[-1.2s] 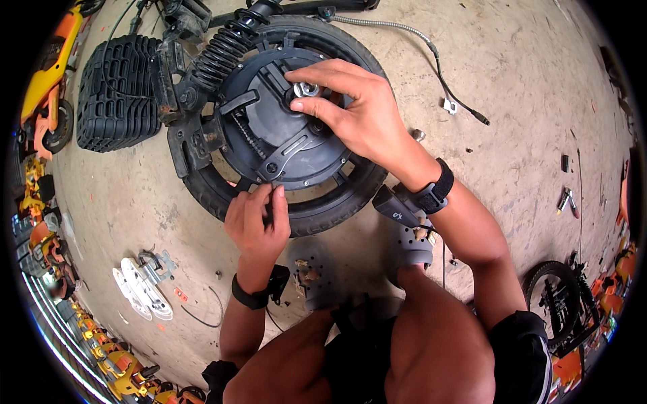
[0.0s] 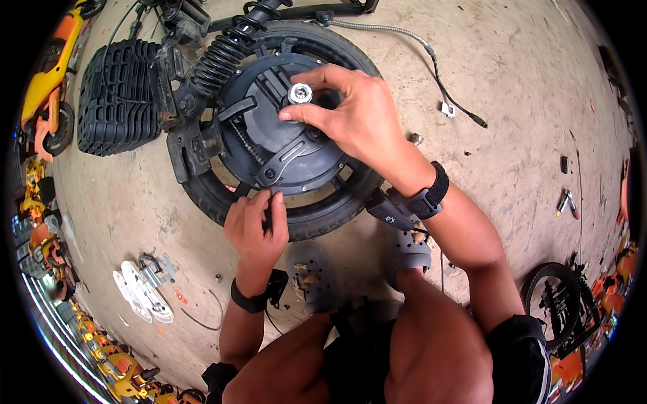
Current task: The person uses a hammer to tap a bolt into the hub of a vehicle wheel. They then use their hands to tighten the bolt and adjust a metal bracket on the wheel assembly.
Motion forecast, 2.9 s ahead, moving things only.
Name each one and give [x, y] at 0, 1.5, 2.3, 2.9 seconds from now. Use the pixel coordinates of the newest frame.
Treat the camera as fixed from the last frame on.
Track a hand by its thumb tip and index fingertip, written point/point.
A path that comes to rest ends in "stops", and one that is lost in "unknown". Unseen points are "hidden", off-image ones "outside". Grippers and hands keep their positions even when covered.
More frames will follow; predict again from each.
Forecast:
right hand: [284, 115]/[300, 83] [299, 108]/[306, 82] [305, 109]/[301, 83] [304, 107]/[303, 79]

